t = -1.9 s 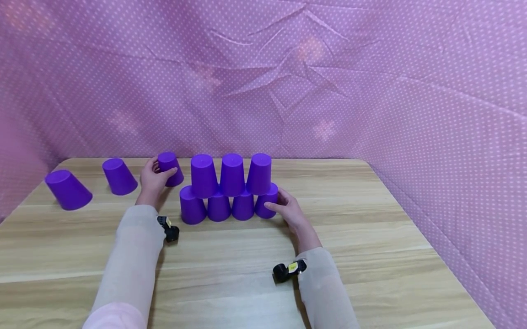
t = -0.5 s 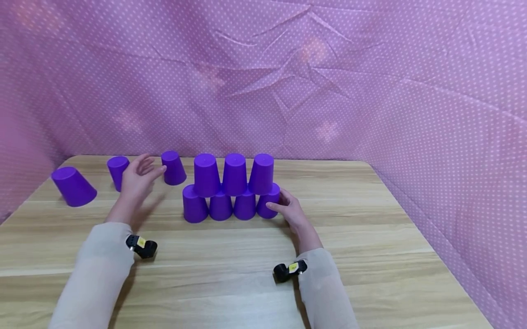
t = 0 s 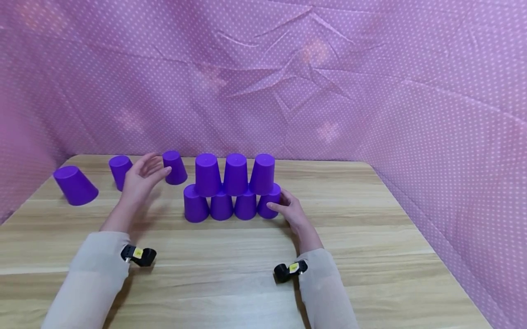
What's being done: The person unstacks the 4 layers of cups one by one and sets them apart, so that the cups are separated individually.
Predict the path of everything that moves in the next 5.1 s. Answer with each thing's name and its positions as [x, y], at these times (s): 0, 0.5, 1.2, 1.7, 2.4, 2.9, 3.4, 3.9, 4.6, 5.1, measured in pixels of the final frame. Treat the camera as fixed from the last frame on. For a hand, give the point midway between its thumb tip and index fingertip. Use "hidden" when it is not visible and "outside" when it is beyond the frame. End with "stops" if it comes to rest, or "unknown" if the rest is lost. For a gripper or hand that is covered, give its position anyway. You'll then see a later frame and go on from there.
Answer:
purple plastic cup: [208, 175] [208, 175] [208, 175] [208, 175] [204, 174] [190, 174] [163, 178] [122, 181] [54, 191] [42, 193]
left hand: [160, 160] [173, 164] [199, 164] [204, 166] [198, 165] [181, 165] [155, 171] [108, 179] [46, 187] [33, 186]

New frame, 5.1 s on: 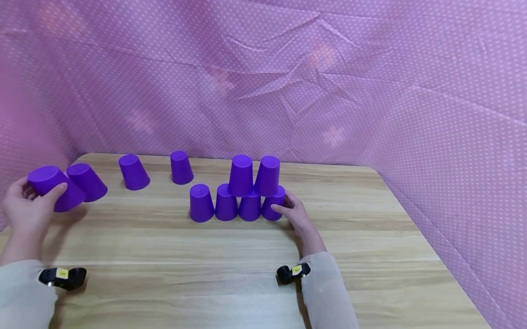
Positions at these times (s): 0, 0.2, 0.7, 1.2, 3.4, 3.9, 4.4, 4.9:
purple plastic cup: [56, 188] [49, 190] [36, 197] [28, 205] stops
left hand: [48, 182] [42, 184] [28, 188] [19, 198] [27, 179] [85, 159] [123, 158] [153, 159]

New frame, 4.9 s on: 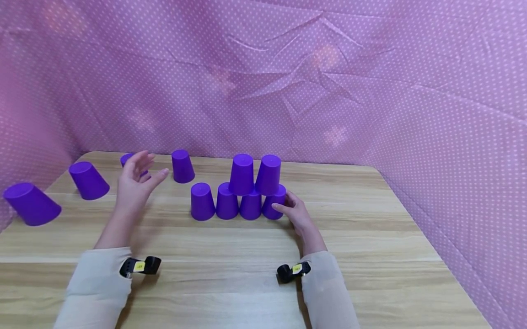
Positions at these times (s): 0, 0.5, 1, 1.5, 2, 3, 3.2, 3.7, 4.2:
purple plastic cup: [242, 175] [242, 175] [242, 175] [242, 175] [243, 176] [212, 175] [201, 177] [168, 186] [122, 203]
left hand: [155, 161] [184, 166] [216, 168] [235, 168] [241, 169] [208, 168] [196, 169] [161, 182] [111, 202]

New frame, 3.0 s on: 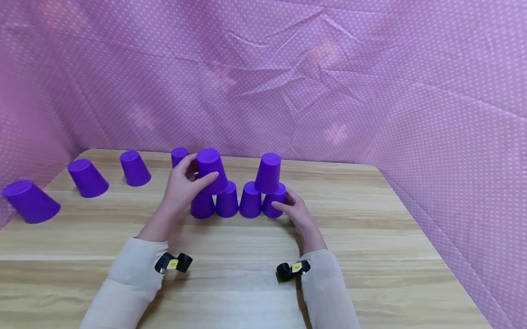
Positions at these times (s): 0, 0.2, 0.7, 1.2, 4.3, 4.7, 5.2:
purple plastic cup: [212, 171] [200, 172] [168, 181] [123, 197] hidden outside outside
left hand: [207, 163] [194, 164] [160, 176] [112, 195] unknown

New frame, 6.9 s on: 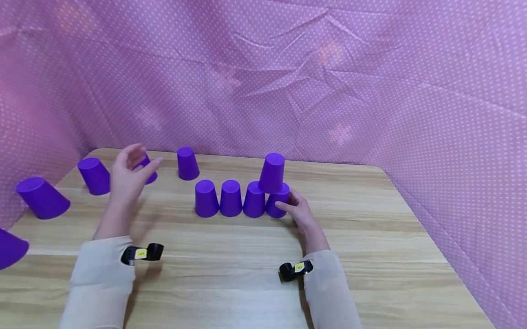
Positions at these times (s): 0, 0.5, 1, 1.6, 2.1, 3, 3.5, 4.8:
purple plastic cup: [272, 173] [272, 173] [272, 173] [272, 173] [273, 173] [269, 169] [253, 169] [146, 170]
left hand: [148, 152] [203, 154] [237, 159] [262, 164] [270, 163] [266, 161] [248, 160] [140, 163]

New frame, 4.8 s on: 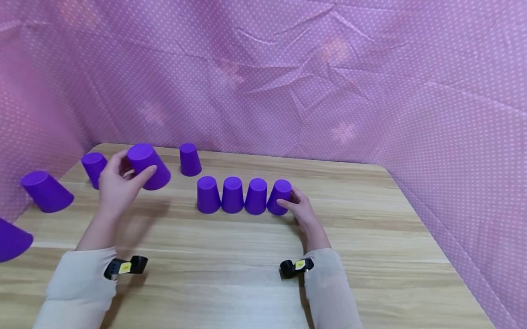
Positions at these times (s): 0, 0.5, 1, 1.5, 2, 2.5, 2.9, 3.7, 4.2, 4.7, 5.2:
purple plastic cup: [149, 166] [106, 177] [83, 185] [82, 194] stops
left hand: [142, 159] [95, 169] [71, 178] [70, 185] [72, 186] [73, 184] [75, 184] [72, 186] [69, 184] [61, 175] [75, 162]

